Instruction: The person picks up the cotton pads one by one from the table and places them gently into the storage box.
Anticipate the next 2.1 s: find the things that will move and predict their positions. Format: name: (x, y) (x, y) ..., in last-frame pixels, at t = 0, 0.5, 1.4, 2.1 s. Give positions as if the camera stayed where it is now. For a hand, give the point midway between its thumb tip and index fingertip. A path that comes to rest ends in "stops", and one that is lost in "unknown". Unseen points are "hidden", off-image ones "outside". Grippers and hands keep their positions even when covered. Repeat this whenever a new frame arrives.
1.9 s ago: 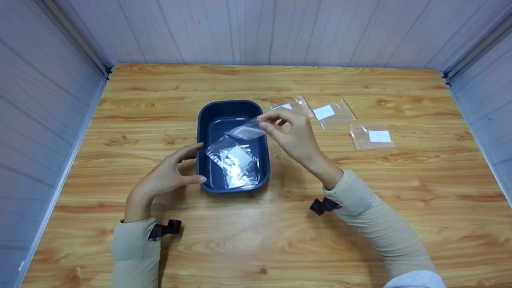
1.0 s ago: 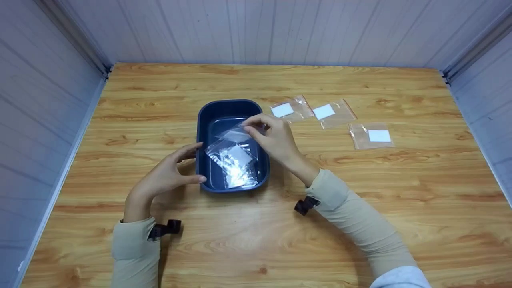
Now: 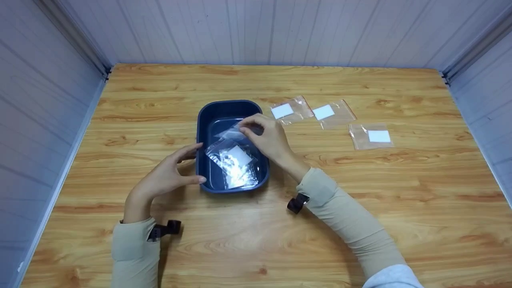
cotton pad in clear zip bag: (230, 134) (230, 140) (233, 147) (233, 147)
right hand: (237, 126) (231, 131) (254, 115) (279, 104)

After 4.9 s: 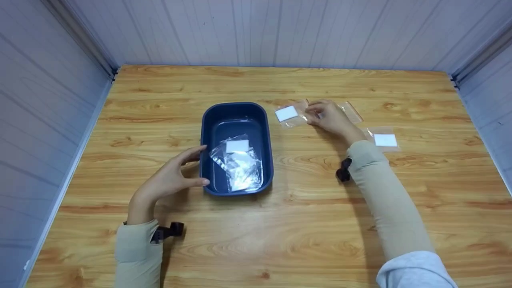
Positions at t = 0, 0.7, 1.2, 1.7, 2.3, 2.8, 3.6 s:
cotton pad in clear zip bag: (294, 114) (294, 112) (293, 113) (293, 114) (295, 109) (300, 112) (309, 121)
right hand: (304, 114) (303, 115) (304, 117) (305, 117) (309, 106) (313, 100) (313, 99)

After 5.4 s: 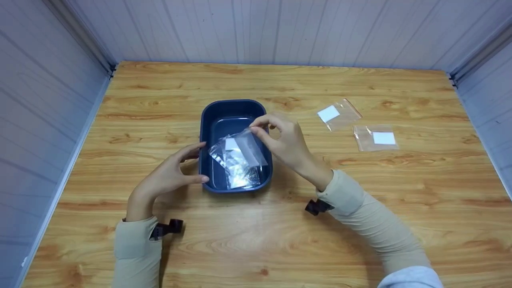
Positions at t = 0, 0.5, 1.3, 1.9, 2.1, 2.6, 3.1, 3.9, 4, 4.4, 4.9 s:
cotton pad in clear zip bag: (251, 147) (239, 159) (237, 173) (241, 168) stops
right hand: (249, 127) (233, 141) (228, 157) (236, 149) (240, 145) (250, 139) (264, 129) (285, 122) (288, 121) (297, 120) (308, 118)

